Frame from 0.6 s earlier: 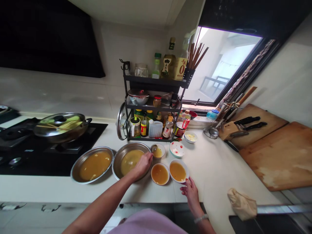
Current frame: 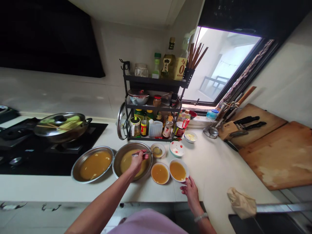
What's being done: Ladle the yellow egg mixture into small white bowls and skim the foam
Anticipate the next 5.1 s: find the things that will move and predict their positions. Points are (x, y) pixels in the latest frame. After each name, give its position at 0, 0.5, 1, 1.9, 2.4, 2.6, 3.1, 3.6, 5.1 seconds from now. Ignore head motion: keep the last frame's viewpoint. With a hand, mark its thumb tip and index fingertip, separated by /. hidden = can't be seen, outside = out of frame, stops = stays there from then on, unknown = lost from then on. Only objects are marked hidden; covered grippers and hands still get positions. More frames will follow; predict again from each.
metal ladle: (147, 153) (145, 154) (129, 161) (151, 152) (150, 154) (149, 153) (143, 154) (127, 168) (148, 154)
left hand: (143, 150)/(146, 151) (141, 152)/(144, 152) (125, 160)/(129, 161) (151, 157)/(155, 157) (145, 151)/(149, 152) (144, 150)/(148, 152) (138, 152)/(142, 153) (126, 169)/(129, 169) (144, 151)/(147, 152)

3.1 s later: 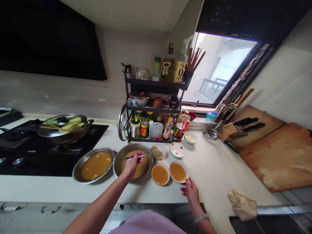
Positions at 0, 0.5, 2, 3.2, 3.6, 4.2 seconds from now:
metal ladle: (144, 155) (127, 168) (149, 155) (123, 168) (139, 157) (152, 155)
left hand: (138, 153)/(142, 153) (126, 169)/(129, 169) (145, 152)/(147, 153) (123, 170)/(126, 169) (137, 158)/(140, 158) (153, 157)/(155, 160)

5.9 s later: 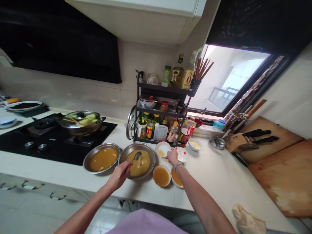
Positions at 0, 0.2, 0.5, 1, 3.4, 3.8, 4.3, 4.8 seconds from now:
metal ladle: (132, 162) (133, 160) (145, 158) (155, 154) hidden (151, 153) (133, 155) (129, 164)
left hand: (131, 166)/(134, 166) (131, 167)/(136, 165) (143, 161)/(147, 160) (155, 158)/(156, 161) unknown
right hand: (165, 150)/(167, 149) (166, 149)/(167, 148) (168, 151)/(167, 148) (168, 153)/(167, 149) (170, 155)/(169, 151) (171, 157)/(170, 153) (170, 158)/(169, 156) (164, 153)/(167, 152)

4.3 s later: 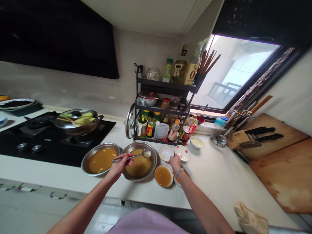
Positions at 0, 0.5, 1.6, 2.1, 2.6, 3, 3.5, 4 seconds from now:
metal ladle: (134, 157) (130, 166) (166, 183) (172, 185) (179, 187) (179, 189) (161, 179) (164, 184)
left hand: (131, 154)/(132, 155) (130, 165)/(132, 167) (167, 188)/(167, 188) (143, 176)/(139, 182) (124, 173)/(121, 176) (124, 171)/(123, 164) stops
right hand: (172, 157)/(171, 154) (166, 152)/(169, 151) (166, 190)/(168, 173) (174, 187)/(170, 183) (187, 188)/(185, 189) (188, 190)/(188, 191) (166, 182)/(167, 182) (168, 196)/(166, 187)

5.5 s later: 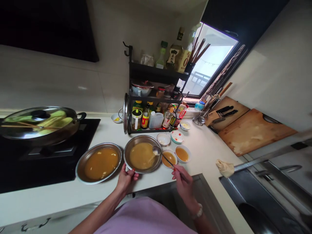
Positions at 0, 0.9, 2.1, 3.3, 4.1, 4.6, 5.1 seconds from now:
metal ladle: (169, 161) (187, 170) (176, 159) (184, 164) (182, 165) (188, 170) (189, 168)
right hand: (176, 170)/(173, 167) (196, 169)/(194, 170) (184, 170)/(181, 165) (192, 165)/(191, 165) (187, 174)/(184, 169) (196, 169)/(194, 170) (197, 167)/(195, 168)

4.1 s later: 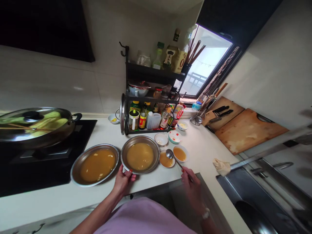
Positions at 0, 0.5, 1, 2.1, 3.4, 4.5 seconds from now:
metal ladle: (179, 165) (185, 169) (186, 167) (180, 169) (175, 160) (182, 168)
right hand: (184, 173)/(181, 169) (193, 169)/(191, 170) (194, 167)/(193, 168) (184, 173)/(182, 171) (183, 161)/(181, 161) (188, 168)/(186, 169)

